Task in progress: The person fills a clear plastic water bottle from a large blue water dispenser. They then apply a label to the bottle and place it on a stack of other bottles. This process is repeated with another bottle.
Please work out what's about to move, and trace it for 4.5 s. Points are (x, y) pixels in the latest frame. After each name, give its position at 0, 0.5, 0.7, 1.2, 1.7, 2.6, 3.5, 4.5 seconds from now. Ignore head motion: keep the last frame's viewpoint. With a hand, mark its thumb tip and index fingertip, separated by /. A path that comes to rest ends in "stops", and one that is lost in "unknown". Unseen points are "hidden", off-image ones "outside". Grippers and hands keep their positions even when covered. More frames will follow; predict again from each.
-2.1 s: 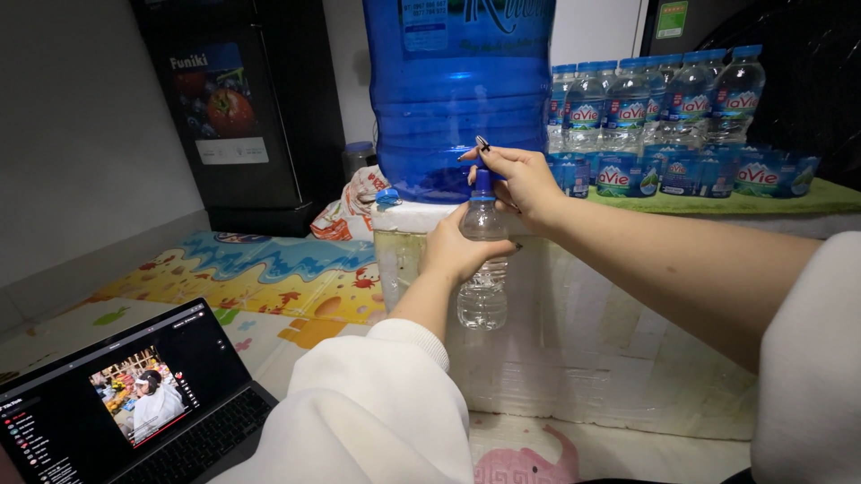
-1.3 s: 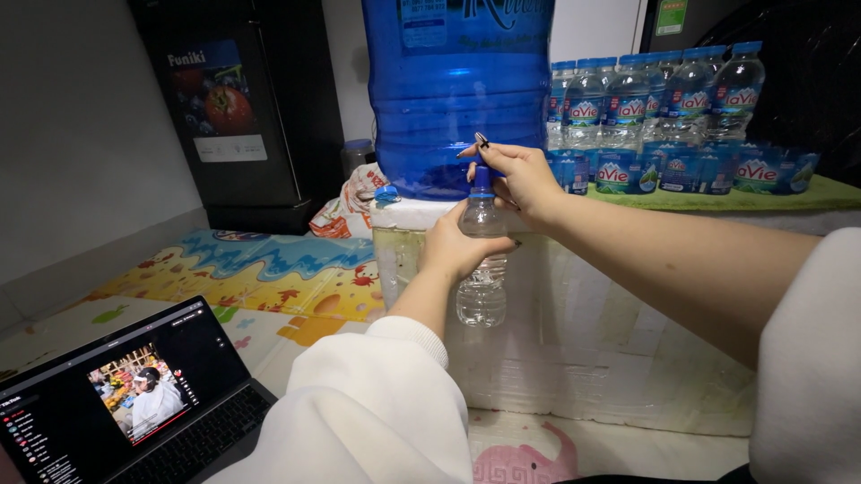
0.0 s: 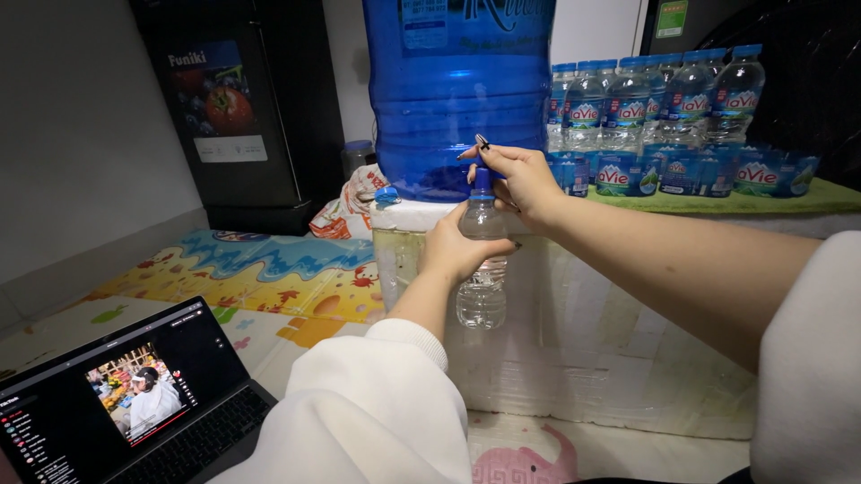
clear plastic water bottle: (482, 262) (481, 263) (482, 263) (482, 268) (446, 293) (375, 292) (608, 222) (637, 224)
blue bottle cap: (386, 194) (386, 194) (386, 194) (386, 194) (386, 194) hidden (610, 109) (644, 112)
left hand: (520, 247)/(486, 202) (520, 249)/(484, 203) (521, 250)/(483, 203) (514, 257)/(480, 206) (473, 282)/(436, 230) (405, 277)/(371, 246) (666, 207)/(631, 168) (720, 214)/(633, 181)
right hand: (481, 146)/(466, 152) (482, 145)/(467, 151) (480, 146)/(467, 151) (486, 157)/(489, 151) (430, 158)/(424, 149) (382, 191)/(383, 187) (620, 112)/(606, 88) (641, 110)/(643, 93)

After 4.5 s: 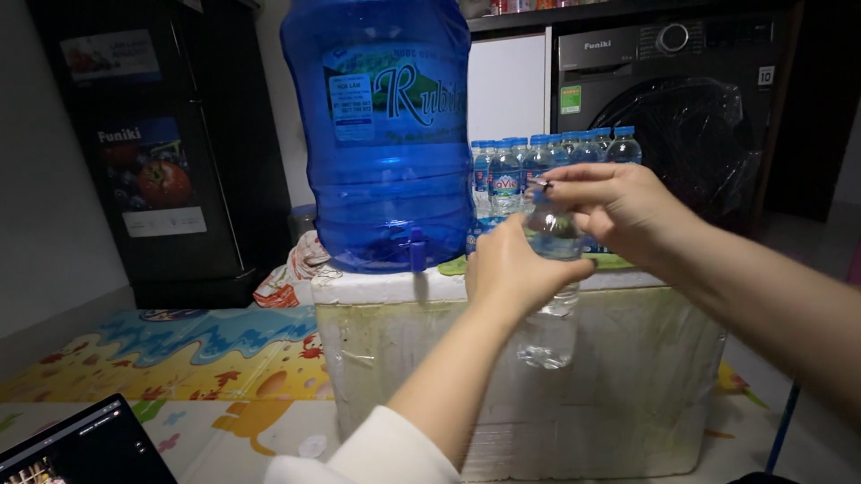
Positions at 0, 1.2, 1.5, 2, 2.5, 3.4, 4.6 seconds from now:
clear plastic water bottle: (550, 280) (595, 257) (609, 259) (542, 280) (432, 310) (451, 324) (481, 321)
blue bottle cap: (545, 188) (586, 183) (601, 188) (523, 196) (421, 210) (471, 216) (503, 220)
blue LaVie bottle label: hidden (666, 229) (662, 220) (609, 233) (509, 257) (535, 290) (562, 296)
left hand: (606, 270)/(545, 243) (647, 245)/(575, 223) (662, 250)/(598, 232) (578, 264)/(561, 229) (442, 281)/(470, 257) (478, 302)/(506, 276) (523, 310)/(521, 279)
right hand: (539, 189)/(541, 174) (660, 235)/(660, 215) (671, 225)/(667, 215) (633, 225)/(624, 231) (550, 256)/(537, 259) (570, 234)/(520, 254) (557, 278)/(537, 287)

